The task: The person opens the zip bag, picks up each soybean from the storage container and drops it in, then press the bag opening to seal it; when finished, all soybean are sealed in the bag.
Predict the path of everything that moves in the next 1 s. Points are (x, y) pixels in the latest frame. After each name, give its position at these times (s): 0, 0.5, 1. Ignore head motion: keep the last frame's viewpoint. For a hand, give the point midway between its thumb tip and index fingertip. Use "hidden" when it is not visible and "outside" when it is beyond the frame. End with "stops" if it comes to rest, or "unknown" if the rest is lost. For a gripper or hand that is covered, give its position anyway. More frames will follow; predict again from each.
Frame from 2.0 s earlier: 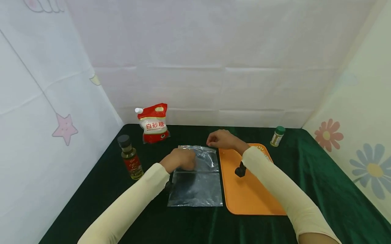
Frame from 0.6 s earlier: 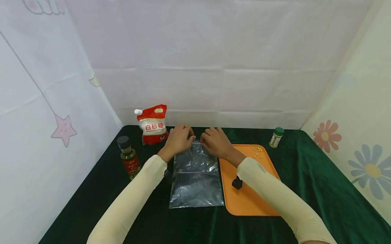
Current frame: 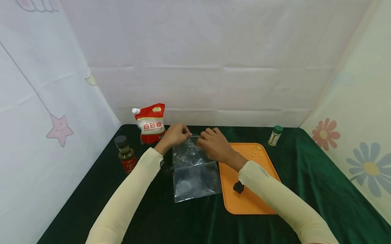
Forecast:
right hand: (195, 145) (193, 155) (194, 159)

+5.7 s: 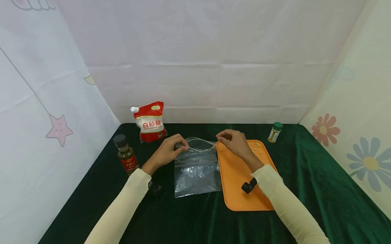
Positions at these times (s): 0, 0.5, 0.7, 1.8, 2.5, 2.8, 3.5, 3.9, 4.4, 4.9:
soybean: hidden hidden (221, 151) (217, 137) (208, 141) hidden hidden hidden hidden hidden
right hand: (213, 138) (215, 148) (216, 150) (213, 137) (207, 140) (213, 139) (242, 157) (244, 160) (238, 150) (229, 136)

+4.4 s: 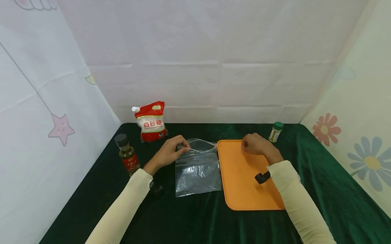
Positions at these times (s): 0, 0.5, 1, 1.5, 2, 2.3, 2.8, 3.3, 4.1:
soybean: hidden (234, 136) (219, 136) (208, 146) hidden hidden hidden hidden hidden
soybean: hidden hidden hidden (253, 151) (253, 151) (253, 151) (253, 151) (249, 145) (220, 136)
right hand: (239, 149) (230, 135) (216, 136) (204, 146) (216, 136) (233, 134) (248, 148) (244, 145) (217, 137)

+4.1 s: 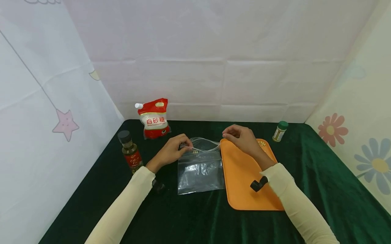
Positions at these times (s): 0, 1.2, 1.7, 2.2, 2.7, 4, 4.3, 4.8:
soybean: hidden hidden hidden hidden hidden (249, 136) (243, 136) (238, 135)
right hand: (220, 135) (232, 137) (252, 142) (258, 147) (258, 147) (244, 136) (240, 136) (234, 135)

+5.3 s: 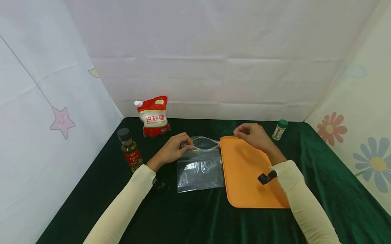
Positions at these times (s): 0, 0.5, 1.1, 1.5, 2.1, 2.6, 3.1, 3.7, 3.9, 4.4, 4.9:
soybean: (234, 134) (232, 133) (226, 135) (221, 138) (217, 141) hidden hidden hidden hidden hidden hidden
right hand: (231, 134) (229, 133) (222, 136) (217, 138) (213, 140) (220, 136) (231, 135) (251, 140) (253, 142) (254, 146) (252, 143)

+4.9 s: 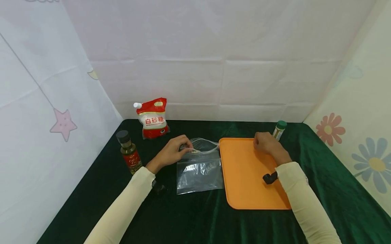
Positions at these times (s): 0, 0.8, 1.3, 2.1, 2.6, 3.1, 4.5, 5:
soybean: hidden (252, 128) (245, 126) (230, 131) (219, 138) (213, 146) hidden hidden
right hand: (251, 144) (247, 128) (241, 126) (226, 132) (215, 138) (209, 146) (254, 143) (254, 142)

